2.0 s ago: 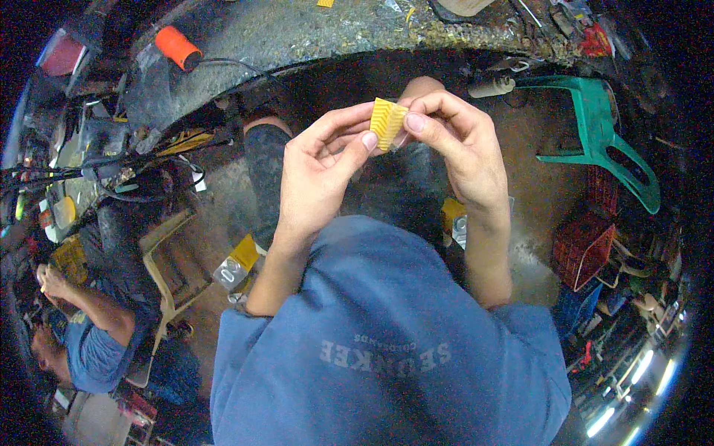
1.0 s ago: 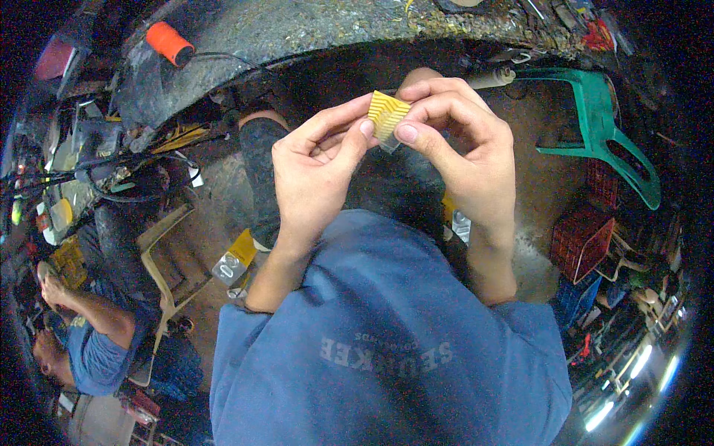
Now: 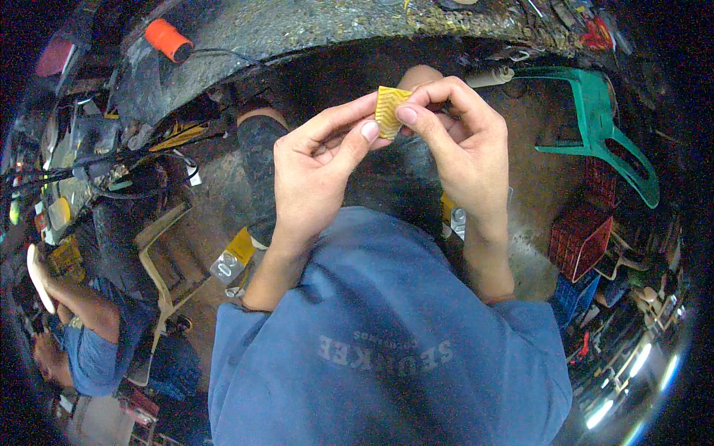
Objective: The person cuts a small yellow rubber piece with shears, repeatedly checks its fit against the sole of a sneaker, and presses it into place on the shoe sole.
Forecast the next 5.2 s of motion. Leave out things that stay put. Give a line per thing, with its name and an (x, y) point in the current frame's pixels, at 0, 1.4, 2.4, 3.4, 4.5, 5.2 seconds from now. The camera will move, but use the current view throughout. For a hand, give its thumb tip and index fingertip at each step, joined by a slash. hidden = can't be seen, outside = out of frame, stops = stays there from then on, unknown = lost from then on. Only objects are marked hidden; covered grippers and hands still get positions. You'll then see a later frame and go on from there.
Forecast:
small yellow ridged rubber piece: (389, 110) (393, 114) (389, 114) (368, 117) (319, 122) (317, 116)
left hand: (375, 124)/(376, 99) (385, 129)/(378, 108) (376, 119)/(372, 100) (359, 114)/(361, 104) (315, 113)/(324, 111) (266, 100)/(311, 103)
right hand: (402, 111)/(408, 106) (404, 118)/(410, 112) (405, 122)/(405, 99) (407, 122)/(391, 117) (331, 141)/(333, 142) (331, 130)/(335, 137)

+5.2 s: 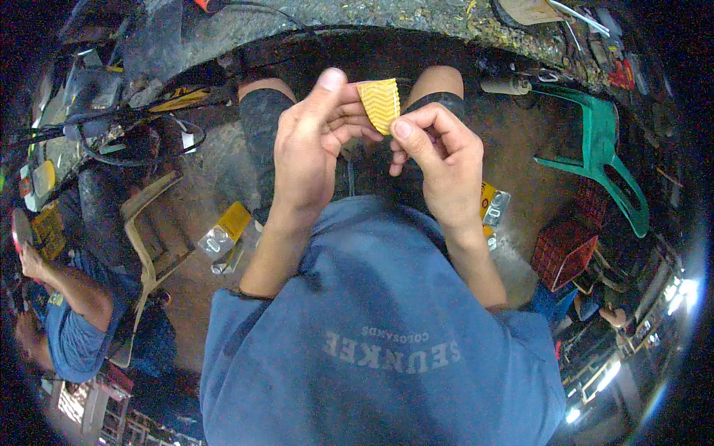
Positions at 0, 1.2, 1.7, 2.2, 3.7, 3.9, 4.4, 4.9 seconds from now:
small yellow ridged rubber piece: (380, 104) (376, 106) (375, 110) (374, 113) (407, 59) (413, 52) (430, 68) (433, 74)
large dark metal shears: hidden hidden hidden hidden (602, 148) (575, 154) (457, 131) (456, 132)
left hand: (330, 74)/(371, 88) (366, 101)/(377, 97) (367, 99)/(375, 95) (371, 109)/(376, 101) (417, 72)/(403, 45) (424, 64)/(406, 37) (447, 83)/(407, 34) (445, 90)/(414, 40)
right hand: (395, 123)/(394, 130) (389, 127)/(388, 132) (387, 132)/(388, 136) (385, 136)/(387, 140) (600, 157)/(583, 140) (556, 199)/(529, 143) (420, 223)/(452, 182) (417, 222)/(457, 178)

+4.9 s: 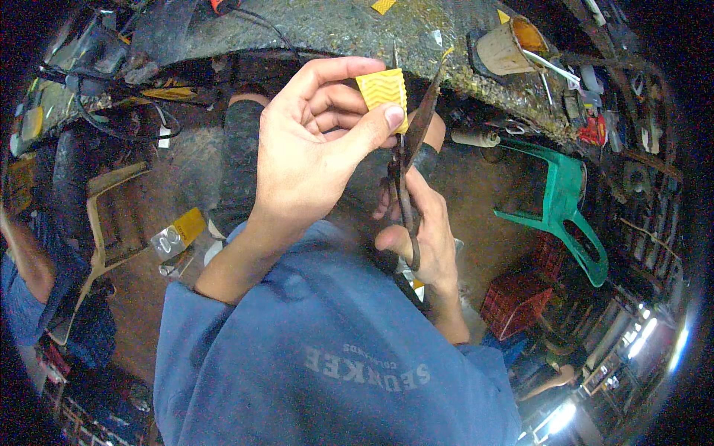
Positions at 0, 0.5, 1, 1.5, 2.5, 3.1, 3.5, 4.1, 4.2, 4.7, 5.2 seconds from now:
small yellow ridged rubber piece: (384, 97) (381, 96) (387, 100) (387, 100) (386, 109) (388, 114) (387, 114) (389, 123) (390, 122) (402, 91) (416, 42)
large dark metal shears: (404, 158) (402, 155) (403, 158) (404, 157) (402, 158) (403, 160) (401, 161) (401, 160) (402, 160) (409, 133) (424, 79)
left hand: (391, 112)/(375, 66) (389, 111)/(371, 59) (400, 116)/(374, 63) (400, 114)/(375, 66) (392, 104)/(391, 103) (392, 109)/(389, 107) (389, 106)/(389, 107) (394, 117)/(390, 115) (396, 118)/(392, 115) (407, 82)/(402, 86) (423, 34)/(417, 41)
right hand: (353, 239)/(398, 202) (348, 242)/(400, 203) (349, 245)/(405, 211) (347, 244)/(406, 215) (348, 246)/(401, 216) (347, 252)/(402, 215) (345, 247)/(399, 215) (346, 243)/(397, 219) (346, 241)/(398, 218) (361, 189)/(409, 199) (387, 121)/(402, 130)

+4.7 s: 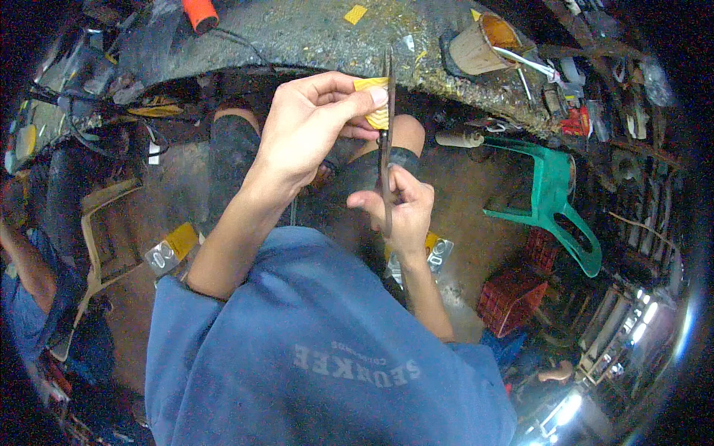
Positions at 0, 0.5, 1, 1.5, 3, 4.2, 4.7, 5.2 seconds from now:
small yellow ridged rubber piece: (375, 101) (387, 52) (395, 50) (384, 46) (344, 114) (316, 79) stops
large dark metal shears: (386, 140) (398, 88) (406, 81) (394, 80) (430, 79) (353, 138) (358, 133) (358, 132)
left hand: (378, 93)/(375, 97) (392, 44)/(389, 51) (396, 42)/(394, 49) (386, 39)/(386, 47) (343, 130)/(336, 120) (325, 64)/(326, 69) (330, 67)/(329, 76) (330, 66)/(329, 76)
right hand: (342, 198)/(391, 205) (363, 131)/(380, 139) (375, 113)/(408, 143) (365, 109)/(393, 139) (362, 120)/(375, 119) (310, 220)/(347, 196) (304, 220)/(351, 190) (305, 221)/(363, 196)

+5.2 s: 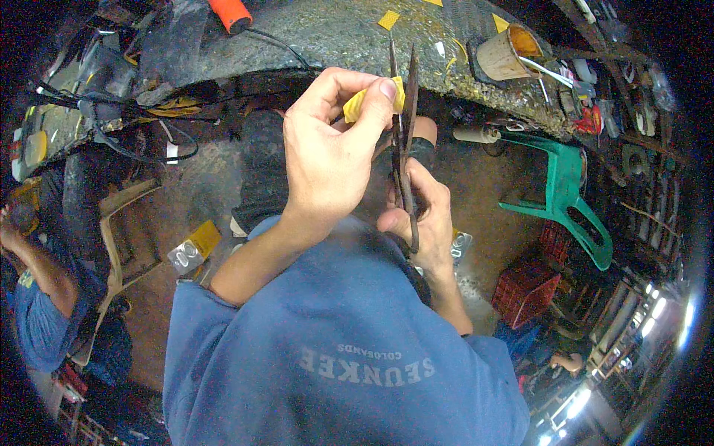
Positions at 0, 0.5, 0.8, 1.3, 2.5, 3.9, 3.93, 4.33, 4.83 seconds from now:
small yellow ridged rubber piece: (376, 98) (375, 99) (376, 100) (384, 100) (383, 103) (414, 80) (413, 83) (405, 103) (416, 84)
large dark metal shears: (403, 140) (402, 143) (403, 145) (406, 146) (409, 142) (516, 88) (518, 89) (502, 82) (519, 108)
left hand: (390, 84)/(385, 92) (391, 83)/(385, 92) (393, 84)/(387, 95) (402, 88)/(395, 96) (403, 93)/(398, 97) (430, 76)/(424, 77) (431, 83)/(424, 83) (425, 117)/(410, 107) (425, 97)/(421, 85)
right hand: (356, 224)/(407, 200) (354, 223)/(408, 205) (357, 221)/(409, 207) (358, 220)/(411, 208) (366, 211)/(413, 202) (444, 104)/(451, 109) (449, 104)/(454, 106) (438, 113)/(445, 108) (455, 112)/(453, 105)

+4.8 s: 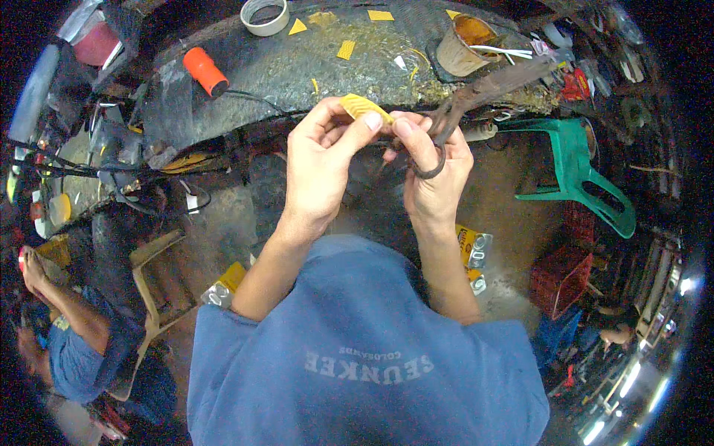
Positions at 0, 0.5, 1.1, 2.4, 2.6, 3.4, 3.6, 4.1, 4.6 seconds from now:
small yellow ridged rubber piece: (366, 109) (352, 104) (349, 106) (357, 123) (358, 120) (362, 119) stops
large dark metal shears: (469, 99) (445, 136) (396, 152) stops
left hand: (375, 118)/(372, 108) (362, 111)/(367, 104) (363, 118)/(356, 103) (364, 131)/(355, 115) (355, 121)/(354, 119) (358, 120)/(356, 118) (357, 120)/(355, 119) (359, 118)/(354, 121) (360, 118)/(359, 118)
right hand: (406, 123)/(407, 117) (434, 221)/(414, 191) (374, 243)/(404, 197) (364, 238)/(399, 189) (365, 241)/(399, 190) (363, 241)/(405, 197) (363, 238)/(409, 200) (362, 238)/(408, 207) (364, 234)/(415, 210)

